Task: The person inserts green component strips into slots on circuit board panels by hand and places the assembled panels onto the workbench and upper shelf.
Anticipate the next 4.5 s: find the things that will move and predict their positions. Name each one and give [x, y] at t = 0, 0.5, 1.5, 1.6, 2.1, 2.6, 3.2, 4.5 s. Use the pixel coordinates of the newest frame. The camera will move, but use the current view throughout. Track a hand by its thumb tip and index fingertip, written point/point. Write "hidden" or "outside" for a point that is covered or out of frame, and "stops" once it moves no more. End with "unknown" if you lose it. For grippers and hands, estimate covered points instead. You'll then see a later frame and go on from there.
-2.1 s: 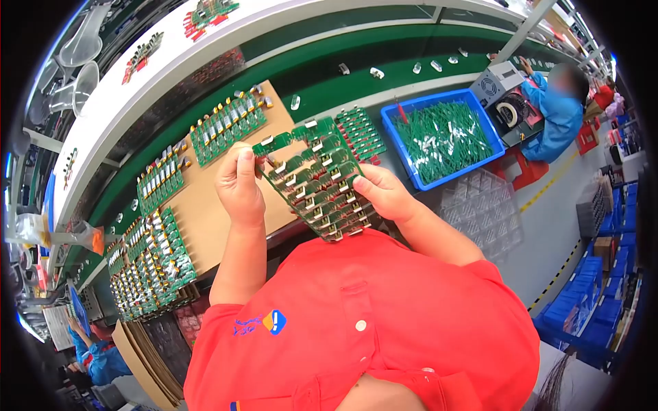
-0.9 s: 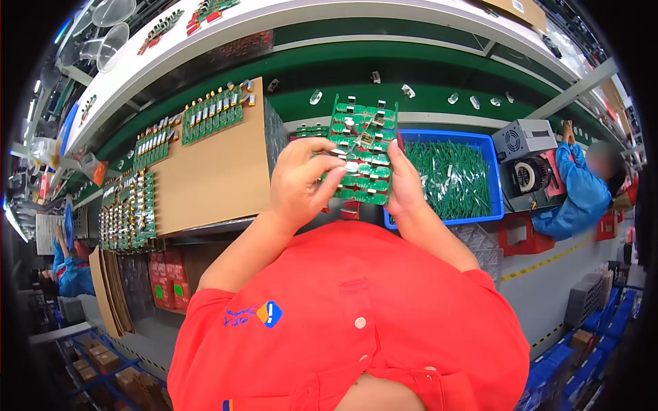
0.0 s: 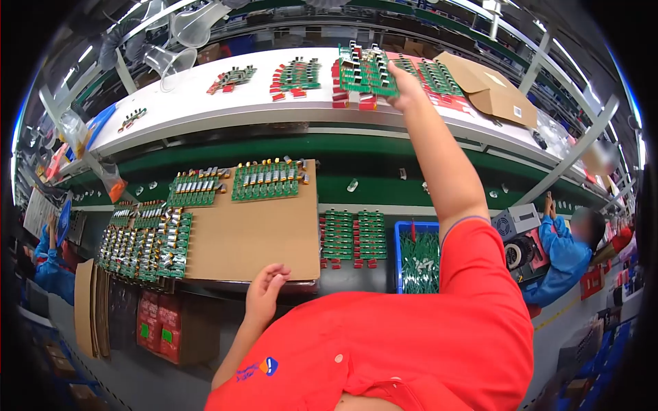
green circuit board panel: [366, 74] [369, 74] [346, 83] [346, 83] hidden hidden hidden hidden
green circuit board panel: [175, 244] [175, 244] [170, 240] [161, 234] [150, 206] [459, 258] [488, 263] [485, 262]
left hand: [278, 277]/[282, 266] [172, 292]/[175, 284] [175, 269]/[172, 257] [150, 253]/[150, 246] [129, 184]/[126, 183] [468, 215]/[464, 222] [460, 279]/[464, 275] [470, 257]/[471, 254]
right hand: [388, 62]/[379, 65] [373, 61]/[377, 61] [387, 237]/[382, 229] [386, 243]/[381, 235] [426, 260]/[422, 251] [493, 250]/[448, 241] [503, 270]/[496, 251] unknown

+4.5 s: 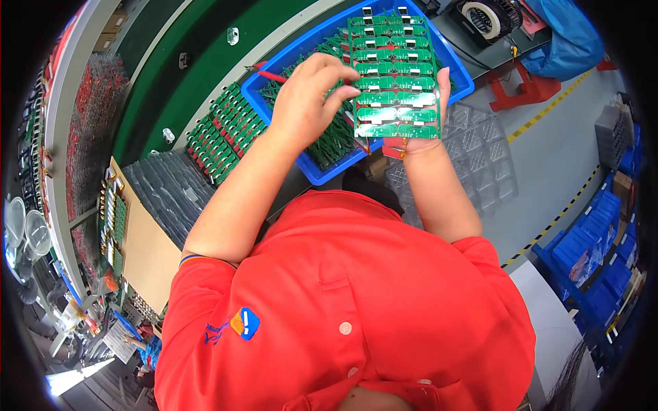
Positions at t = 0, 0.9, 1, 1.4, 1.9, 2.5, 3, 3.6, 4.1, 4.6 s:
green circuit board panel: [394, 78] [396, 99] [397, 103] [398, 111] [389, 116] [385, 111] [381, 106] [380, 110] [375, 109] [373, 103]
left hand: [350, 86]/[348, 80] [340, 69]/[335, 65] [345, 72]/[339, 67] [338, 60]/[332, 49] [332, 37]/[331, 29] [349, 55]/[349, 44] [351, 67]/[349, 54] [358, 91]/[357, 78] [360, 108]/[356, 101] [359, 115]/[356, 104]

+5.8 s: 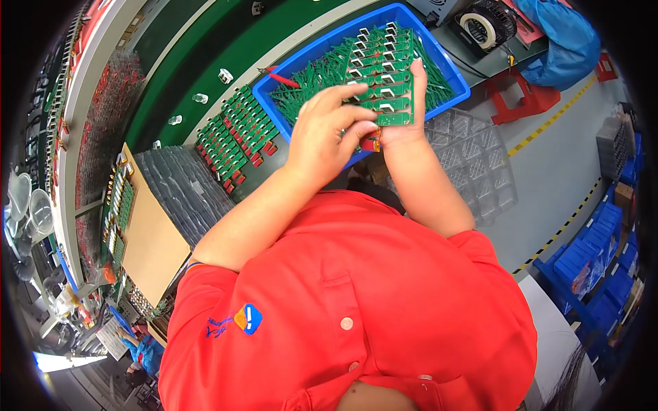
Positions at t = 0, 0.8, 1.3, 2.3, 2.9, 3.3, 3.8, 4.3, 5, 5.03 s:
green circuit board panel: [380, 78] [385, 71] [383, 79] [369, 84] [363, 86] [372, 86] [366, 92] [366, 103] [323, 135] [312, 140]
left hand: [368, 126]/[367, 117] [381, 117]/[372, 108] [377, 92]/[369, 86] [360, 38]/[361, 36] [306, 16]/[301, 11] [157, 76]/[248, 139] [212, 173]/[292, 264] [208, 332]/[271, 375] [250, 231]/[261, 240] [241, 232]/[252, 238]
right hand: [421, 59]/[377, 51] [406, 67]/[375, 61] [419, 75]/[377, 49] [380, 89]/[369, 49] [386, 90]/[360, 56] [393, 69]/[365, 60] [389, 76]/[360, 69] [396, 92]/[359, 76] [362, 109]/[317, 107] [350, 114]/[304, 113]

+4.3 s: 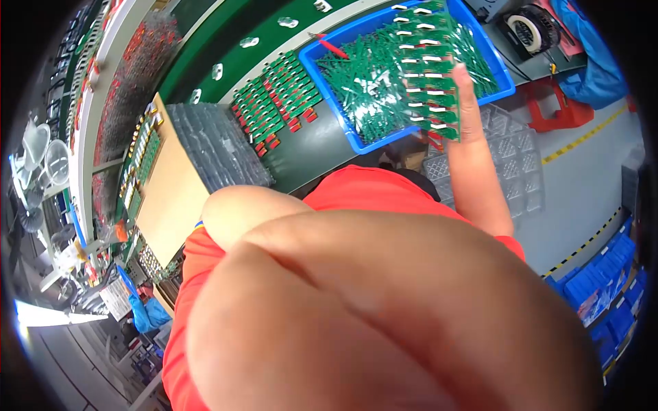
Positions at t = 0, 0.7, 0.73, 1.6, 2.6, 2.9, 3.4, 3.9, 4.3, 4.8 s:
green circuit board panel: [430, 70] [385, 94] [375, 97] [177, 220] [164, 264] [164, 254] [170, 245] [188, 187] [254, 98] [299, 108]
thin green edge strip: hidden hidden hidden hidden hidden hidden hidden hidden [141, 212] [167, 208]
small green circuit board piece: hidden hidden hidden hidden hidden hidden hidden hidden [85, 186] [130, 180]
left hand: [369, 158]/[400, 315] [286, 188]/[295, 200] [277, 188]/[287, 197] [125, 234]/[135, 238] [129, 288]/[141, 286] [143, 286]/[157, 285] [134, 282]/[152, 283] [160, 259]/[182, 264] [144, 217]/[165, 220] [187, 217]/[196, 219]
right hand: [464, 62]/[423, 45] [424, 76]/[378, 67] [412, 79]/[364, 71] [164, 201]/[156, 202] [139, 248]/[137, 241] [140, 244]/[133, 235] [144, 223]/[133, 217] [165, 144]/[150, 156] [236, 46]/[212, 55] [300, 99]/[297, 96]

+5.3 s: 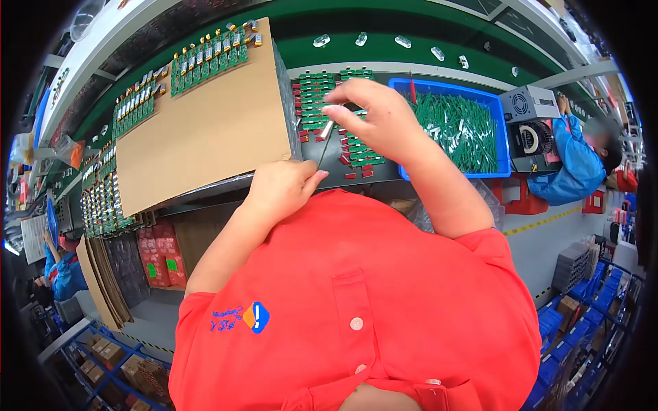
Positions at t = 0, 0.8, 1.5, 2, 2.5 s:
small green circuit board piece: [331, 121] [473, 174] hidden hidden hidden
left hand: [326, 175]/[303, 182] [426, 153]/[401, 155] [269, 233]/[266, 238] [138, 130]/[140, 125] [128, 123]/[123, 110]
right hand: [331, 112]/[331, 94] [475, 176]/[476, 171] [360, 148]/[363, 132] [362, 142]/[363, 128] [392, 185]/[394, 177]

